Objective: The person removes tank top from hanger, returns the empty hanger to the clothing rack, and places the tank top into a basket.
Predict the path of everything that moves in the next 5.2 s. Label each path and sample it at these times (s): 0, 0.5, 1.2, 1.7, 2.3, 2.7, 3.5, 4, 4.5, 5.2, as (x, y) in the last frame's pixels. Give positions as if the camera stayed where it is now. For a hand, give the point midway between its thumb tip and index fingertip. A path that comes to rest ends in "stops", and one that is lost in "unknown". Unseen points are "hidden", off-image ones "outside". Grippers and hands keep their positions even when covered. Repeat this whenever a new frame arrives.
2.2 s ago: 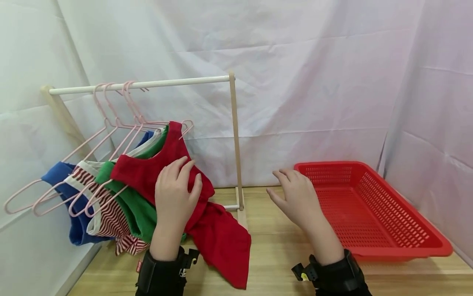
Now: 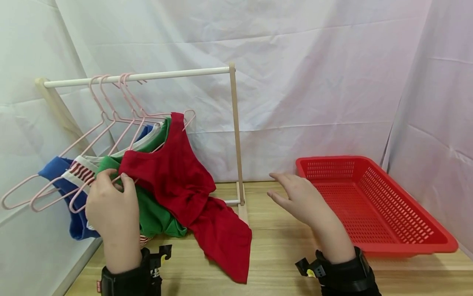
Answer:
red tank top: (186, 187) (187, 187) (193, 180) (193, 180) (191, 180) (191, 180) (206, 192) (211, 200) (215, 205) (220, 212)
pink wire hanger: (145, 134) (148, 133) (152, 127) (148, 124) (142, 129) (140, 132) (174, 139) (195, 148) (209, 155) (223, 164)
left hand: (114, 173) (120, 181) (121, 176) (113, 177) (101, 185) (99, 190) (125, 185) (136, 185) (142, 187) (151, 187)
right hand: (269, 186) (269, 187) (270, 188) (272, 182) (275, 178) (275, 179) (279, 173) (282, 169) (287, 165) (288, 166)

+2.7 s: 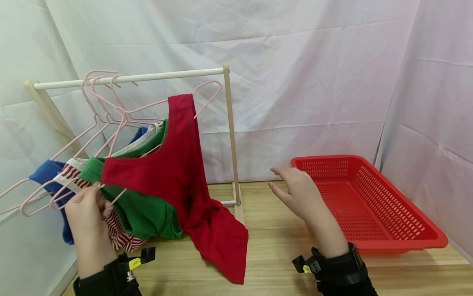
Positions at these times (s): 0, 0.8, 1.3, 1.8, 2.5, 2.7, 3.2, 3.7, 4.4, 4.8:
red tank top: (186, 181) (201, 192) (207, 200) (211, 205) (216, 212) (217, 212) (220, 215) stops
pink wire hanger: (135, 133) (168, 141) (191, 149) (204, 156) (218, 165) (220, 166) (236, 177) (250, 182) (254, 181) (257, 180)
left hand: (92, 193) (119, 188) (130, 187) (137, 189) (146, 189) (147, 189) (161, 189) (172, 191) (190, 192) (189, 188)
right hand: (270, 178) (274, 173) (278, 169) (282, 164) (283, 166) (283, 168) (280, 172) stops

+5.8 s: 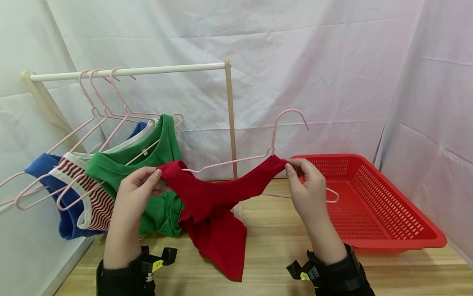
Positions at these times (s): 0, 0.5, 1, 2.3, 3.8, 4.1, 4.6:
red tank top: (218, 209) (217, 207) (217, 210) (224, 216) stops
pink wire hanger: (265, 171) (268, 168) (269, 167) (259, 174) (259, 180) (255, 175) (237, 165)
left hand: (160, 172) (157, 172) (160, 175) (165, 172) (185, 188) (178, 184) (162, 181)
right hand: (286, 165) (291, 164) (291, 163) (281, 169) (276, 169) (280, 167) (291, 163)

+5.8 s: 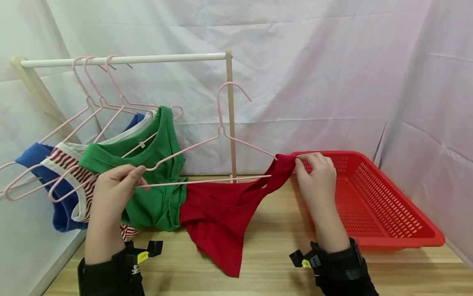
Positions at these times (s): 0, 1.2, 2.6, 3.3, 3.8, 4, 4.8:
red tank top: (225, 210) (226, 214) (225, 219) stops
pink wire hanger: (222, 155) (212, 158) (186, 149) (155, 150) (151, 129) (161, 119) (188, 110)
left hand: (142, 175) (131, 176) (93, 175) (43, 186) (56, 178) (78, 169) (135, 158)
right hand: (299, 158) (295, 169) (280, 169) (274, 173) (270, 176) stops

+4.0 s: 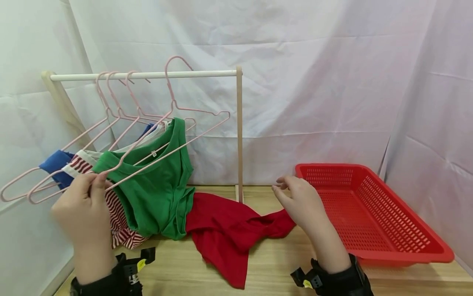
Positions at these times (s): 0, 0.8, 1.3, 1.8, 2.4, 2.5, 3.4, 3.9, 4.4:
pink wire hanger: (174, 130) (200, 121) (211, 127) (215, 130) stops
left hand: (97, 175) (149, 166) (159, 167) (161, 164) (157, 161) (155, 161) (202, 190) (205, 195) (210, 198)
right hand: (275, 187) (273, 187) (273, 188) (272, 189) (272, 190) (271, 190) (249, 212) (234, 235) (230, 247)

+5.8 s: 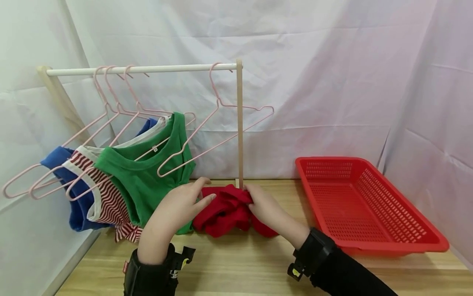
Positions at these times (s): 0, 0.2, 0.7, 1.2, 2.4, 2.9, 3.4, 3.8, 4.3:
red tank top: (231, 210) (233, 207) (252, 196) (276, 180) hidden hidden hidden (352, 212) (344, 216)
right hand: (246, 200) (250, 194) (268, 176) (298, 159) unknown

